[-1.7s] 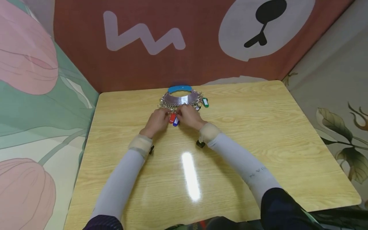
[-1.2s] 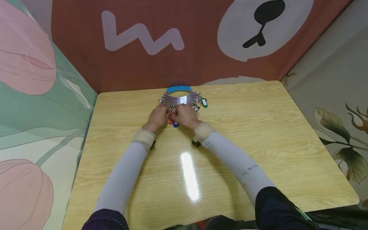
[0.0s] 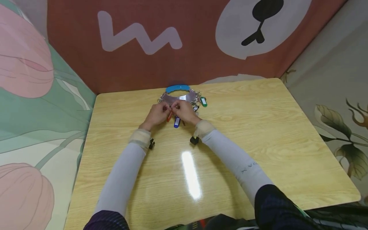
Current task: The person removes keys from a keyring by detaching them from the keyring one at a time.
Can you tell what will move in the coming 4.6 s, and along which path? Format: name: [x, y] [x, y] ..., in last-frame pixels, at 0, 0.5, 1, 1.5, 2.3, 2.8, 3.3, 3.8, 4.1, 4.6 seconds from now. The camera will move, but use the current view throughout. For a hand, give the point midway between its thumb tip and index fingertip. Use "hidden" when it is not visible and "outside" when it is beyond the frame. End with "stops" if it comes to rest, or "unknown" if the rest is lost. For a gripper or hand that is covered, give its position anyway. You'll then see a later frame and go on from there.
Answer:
red key tag: [170, 116] [170, 115] [170, 116] [171, 117] [173, 117] [173, 115] [177, 115] [177, 108] stops

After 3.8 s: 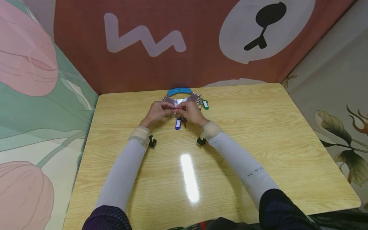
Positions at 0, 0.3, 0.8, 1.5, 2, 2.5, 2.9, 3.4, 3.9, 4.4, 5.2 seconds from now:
red key tag: [179, 110] [178, 111] [179, 111] [180, 111] [181, 113] [181, 113] [181, 114] [183, 114] [189, 113] [211, 108] [236, 110]
right hand: [176, 111] [177, 110] [177, 108] [177, 107] [177, 107] [176, 107] [177, 107] [178, 107] [185, 106] [209, 102] [235, 105]

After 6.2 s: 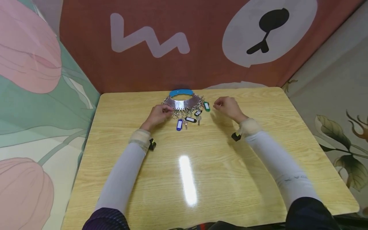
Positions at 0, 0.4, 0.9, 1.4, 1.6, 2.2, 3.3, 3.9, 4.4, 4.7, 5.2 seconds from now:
right hand: [216, 105] [190, 115] [181, 123] [182, 125] [181, 125] [181, 118] [178, 113] stops

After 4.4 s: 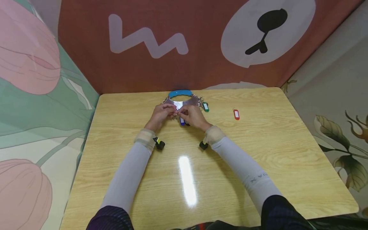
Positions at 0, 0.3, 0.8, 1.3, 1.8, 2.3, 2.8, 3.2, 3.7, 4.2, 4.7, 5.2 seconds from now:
blue key tag with key: [182, 120] [183, 120] [183, 120] [182, 120] [181, 120] [180, 117] [181, 115] [186, 114] [187, 110] stops

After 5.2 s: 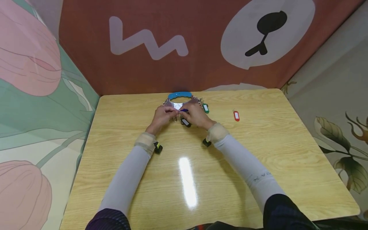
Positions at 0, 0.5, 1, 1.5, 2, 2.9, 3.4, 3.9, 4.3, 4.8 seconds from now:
blue key tag with key: [185, 111] [186, 109] [184, 111] [185, 111] [186, 112] [214, 110] [246, 111] [251, 118] stops
left hand: [180, 112] [178, 113] [180, 113] [179, 112] [178, 112] [174, 116] [172, 115] [173, 115] stops
right hand: [180, 112] [181, 112] [180, 112] [181, 112] [185, 109] [213, 104] [246, 105] [251, 114] [251, 111] [207, 113]

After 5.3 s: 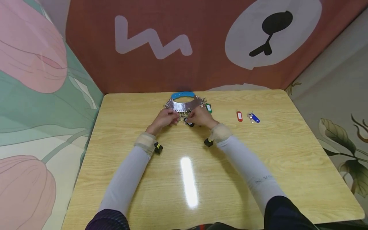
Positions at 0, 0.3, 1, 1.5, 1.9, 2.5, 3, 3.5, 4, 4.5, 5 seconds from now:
black key tag with key: [189, 123] [188, 123] [191, 122] [191, 116] stops
right hand: [188, 121] [188, 124] [191, 121] [190, 117] [189, 118] [186, 117] stops

